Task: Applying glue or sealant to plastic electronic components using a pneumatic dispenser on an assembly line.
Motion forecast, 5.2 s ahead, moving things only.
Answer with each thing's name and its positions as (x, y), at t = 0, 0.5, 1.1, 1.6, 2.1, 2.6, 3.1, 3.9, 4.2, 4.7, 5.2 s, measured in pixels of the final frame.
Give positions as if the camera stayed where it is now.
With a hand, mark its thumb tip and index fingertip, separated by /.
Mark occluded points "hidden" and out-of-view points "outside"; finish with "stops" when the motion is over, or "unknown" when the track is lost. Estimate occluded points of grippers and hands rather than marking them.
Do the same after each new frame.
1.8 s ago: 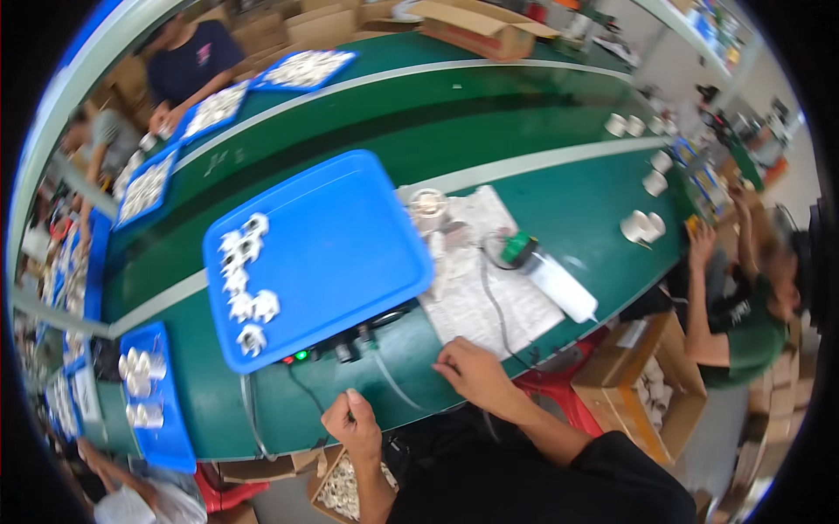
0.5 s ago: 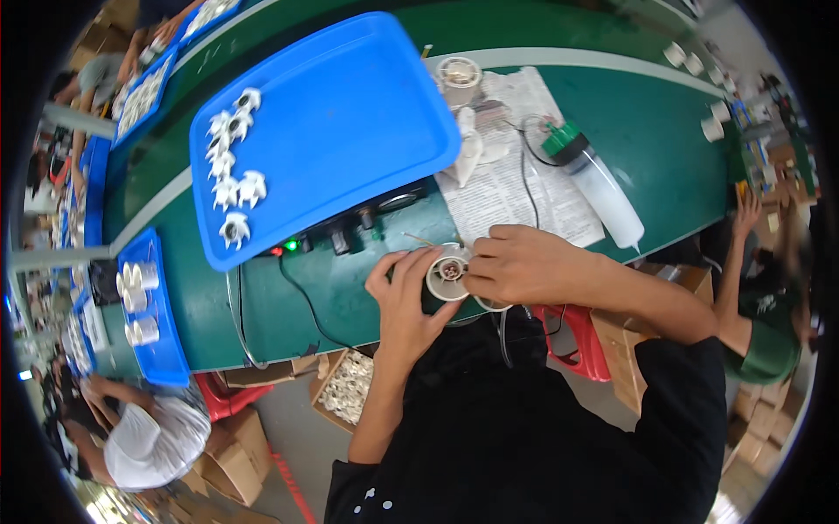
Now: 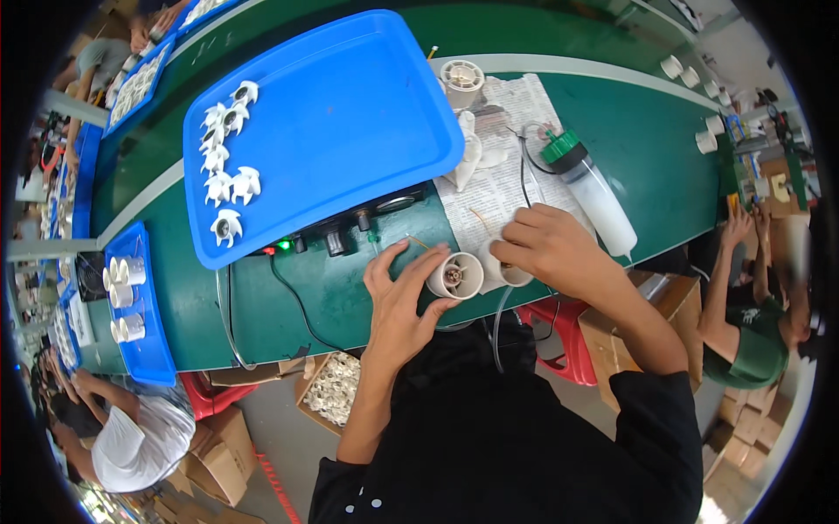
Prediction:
glue dispenser syringe with green cap: (591, 195) (587, 189) (572, 204) (506, 236) (508, 244) (492, 251) (480, 261) (479, 273) (477, 279) (584, 249) (574, 252)
white cylindrical motor housing: (456, 275) (426, 284) (429, 290) (438, 286) (440, 285) (438, 285) (438, 286) (439, 285) (436, 287) (442, 280) (447, 276)
left hand: (459, 304)/(442, 254) (461, 301)/(434, 243) (463, 300)/(438, 251) (469, 300)/(444, 252) (469, 299)/(445, 250) (469, 300)/(443, 252) (469, 299)/(444, 252) (469, 298)/(444, 251) (466, 297)/(443, 248) (468, 295)/(490, 266) (472, 290)/(492, 267)
right hand: (517, 262)/(503, 247) (565, 194)/(591, 151) (673, 158)/(598, 101) (602, 218)/(536, 115) (628, 222)/(546, 145) (608, 232)/(538, 143) (610, 251)/(535, 134) (613, 261)/(544, 159) (616, 266)/(547, 160) (692, 243)/(633, 173) (690, 248)/(628, 181)

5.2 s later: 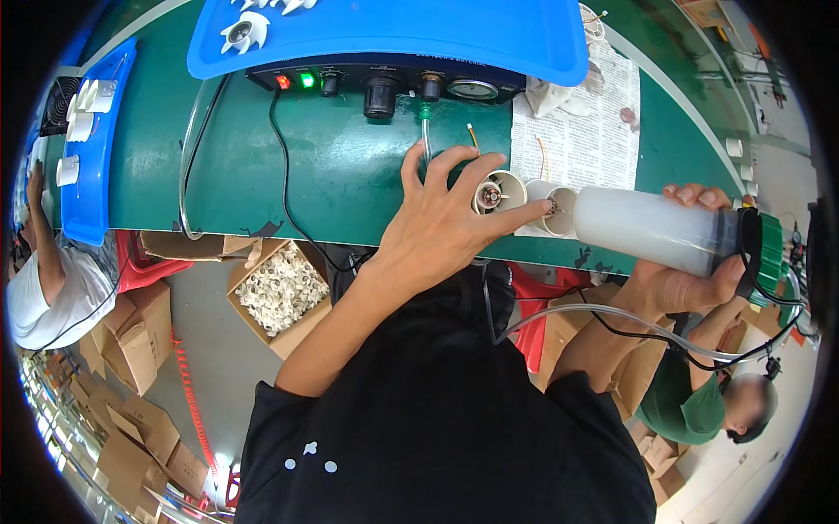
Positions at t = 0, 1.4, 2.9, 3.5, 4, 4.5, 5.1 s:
glue dispenser syringe with green cap: (673, 232) (672, 240) (651, 176) stops
white cylindrical motor housing: (498, 195) (498, 194) (454, 176) (458, 191) (464, 188) (470, 195) (361, 198)
white plastic fan impeller: (296, 3) (296, 3) outside (501, 156) (465, 181) (474, 191) (350, 201)
left hand: (500, 225)/(539, 209) (500, 226)/(538, 209) (475, 201)/(448, 140) (474, 213)/(460, 144) (471, 211)/(463, 146) (479, 222)/(474, 156) (378, 216)/(311, 175)
right hand: (743, 286)/(713, 200) (741, 292)/(711, 202) outside (540, 182)/(542, 167) (494, 171)/(502, 165) (493, 198)/(504, 184) (611, 187)/(604, 228)

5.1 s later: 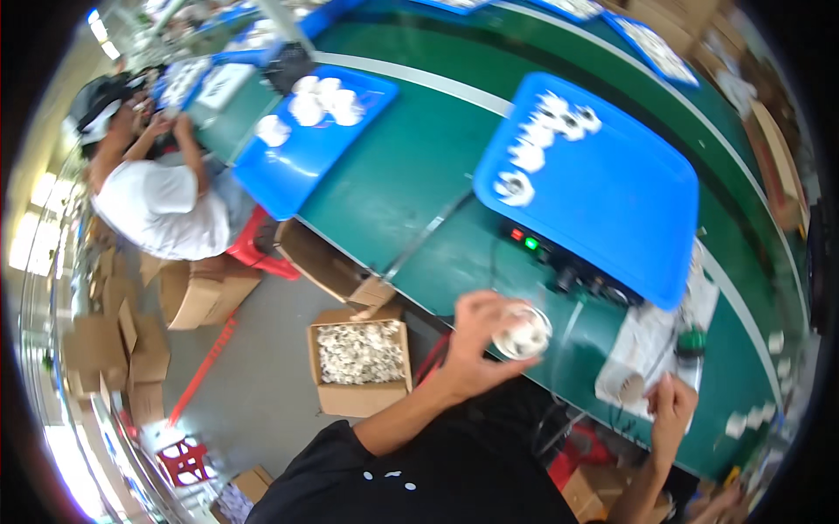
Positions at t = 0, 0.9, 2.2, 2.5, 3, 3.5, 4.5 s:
white cylindrical motor housing: (522, 333) (289, 145) stops
white cylindrical motor housing: (623, 384) (623, 384) (609, 375) (608, 372) (605, 375) (603, 361) hidden
white plastic fan impeller: (514, 189) (514, 189) (608, 376) (604, 372) (609, 375) (602, 360) hidden
left hand: (527, 348)/(512, 308) (491, 268)/(495, 251) (587, 387)/(608, 353) (586, 387)/(606, 352) (584, 389)/(603, 353) (590, 386)/(610, 363) (269, 137)/(265, 130)
right hand: (662, 372)/(649, 399) (630, 277)/(627, 276) (624, 378)/(620, 381) (613, 373)/(612, 375) (613, 382)/(612, 397) (617, 400)/(628, 402) (684, 403)/(688, 395)

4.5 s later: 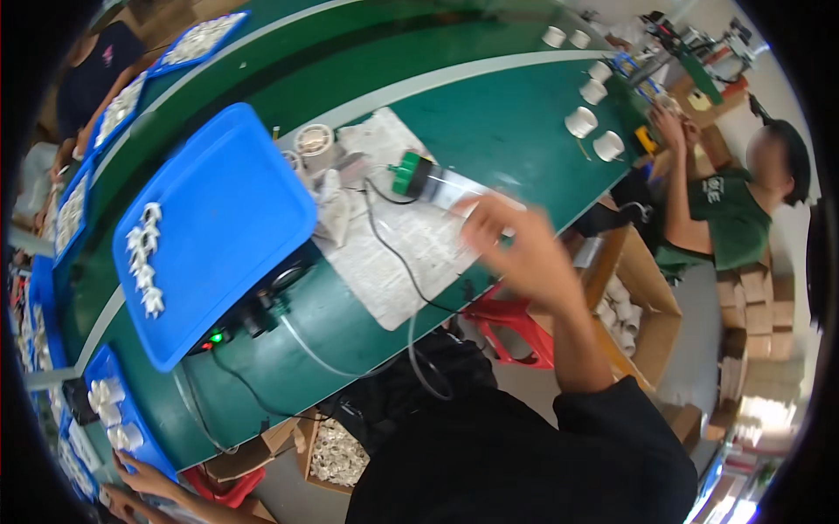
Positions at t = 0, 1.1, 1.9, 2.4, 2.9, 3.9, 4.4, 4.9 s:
glue dispenser syringe with green cap: (452, 191) (452, 191) (452, 191) (457, 187) (424, 200) (354, 283) (343, 310) (346, 320)
white cylindrical motor housing: (581, 122) (504, 117) (348, 330) (356, 329) stops
white cylindrical motor housing: (608, 145) (530, 134) (379, 299) stops
left hand: (120, 455)/(116, 453) (267, 399)/(262, 392) (363, 349)/(318, 320) (374, 346)/(327, 314) (375, 345)/(332, 317) stops
right hand: (475, 226)/(469, 214) (537, 144)/(529, 131) (416, 312)/(384, 304) (443, 196)/(441, 149) (499, 157)/(410, 69) (441, 259)/(311, 155) (429, 323)/(312, 218) (438, 349)/(312, 225)

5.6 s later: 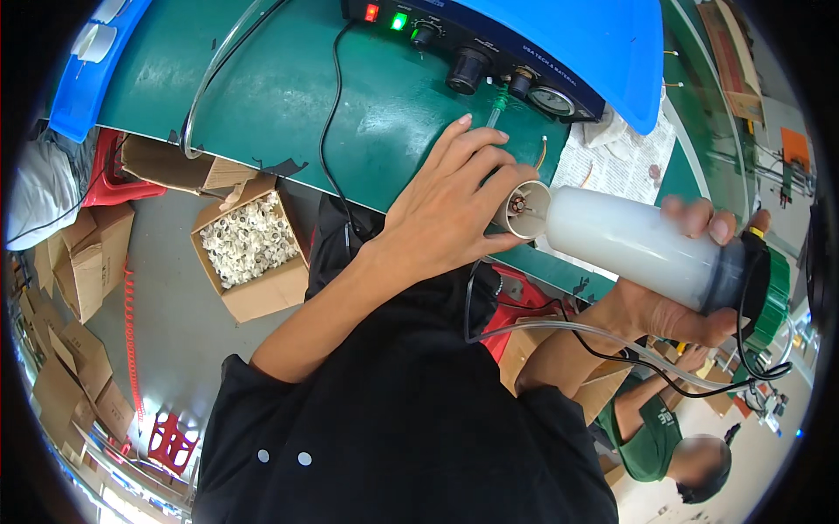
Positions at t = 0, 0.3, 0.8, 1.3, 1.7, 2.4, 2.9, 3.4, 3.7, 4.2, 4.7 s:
glue dispenser syringe with green cap: (662, 252) (692, 278) (683, 275) (681, 272) (681, 274) (679, 274) (690, 248) stops
white cylindrical motor housing: (527, 210) (529, 201) (538, 195) (537, 194) (539, 194) (519, 199) (515, 189) (508, 187) (504, 184) (514, 192) (520, 200)
white plastic fan impeller: outside outside outside outside outside outside outside outside (540, 16) (554, 197) (542, 201)
left hand: (514, 232)/(535, 176) (512, 230)/(567, 199) (512, 219)/(572, 220) (511, 220)/(569, 219) (510, 219)/(568, 220) (513, 228)/(512, 157) (514, 217)/(510, 152) (511, 208)/(503, 147) (503, 211)/(494, 150) (501, 221)/(505, 154) (501, 225)/(512, 163)
right hand: (726, 366)/(751, 222) (740, 359)/(758, 263) (728, 354)/(728, 267) (730, 354)/(725, 263) (732, 350)/(729, 262) (687, 235)/(696, 229) (673, 126)/(692, 115) outside (562, 74)/(571, 70) (565, 214)/(560, 207) (539, 219)/(543, 196)

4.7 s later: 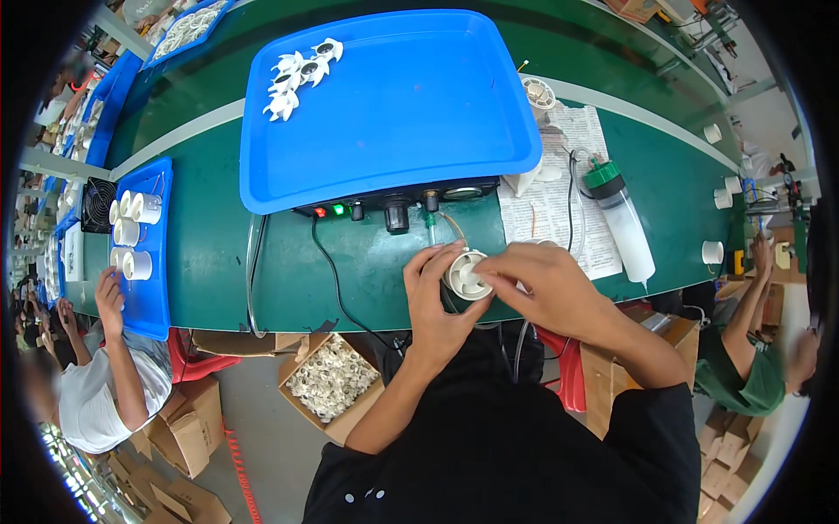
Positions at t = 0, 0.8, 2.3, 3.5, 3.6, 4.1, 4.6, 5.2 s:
white cylindrical motor housing: (468, 276) (167, 286) (143, 270) stops
white cylindrical motor housing: (534, 259) (534, 259) (420, 298) (416, 311) (457, 304) (492, 300) (488, 299) (474, 296)
white plastic fan impeller: (469, 275) (161, 289) hidden hidden hidden hidden hidden hidden
white plastic fan impeller: (282, 105) (282, 105) (282, 105) (436, 220) (472, 226) (494, 295) (493, 291) (475, 294)
left hand: (483, 291)/(456, 251) (180, 286)/(146, 289) (429, 317)/(404, 270) (446, 317)/(408, 279) (478, 319)/(449, 273) (496, 310)/(486, 267) (489, 313)/(483, 268) (487, 310)/(474, 283)
right hand: (486, 282)/(483, 264) (579, 266)/(582, 294) (390, 238)/(396, 198) (471, 228)/(476, 226) (505, 234)/(509, 229) (506, 288)/(508, 286) (507, 303)/(516, 307) (573, 269)/(579, 274)

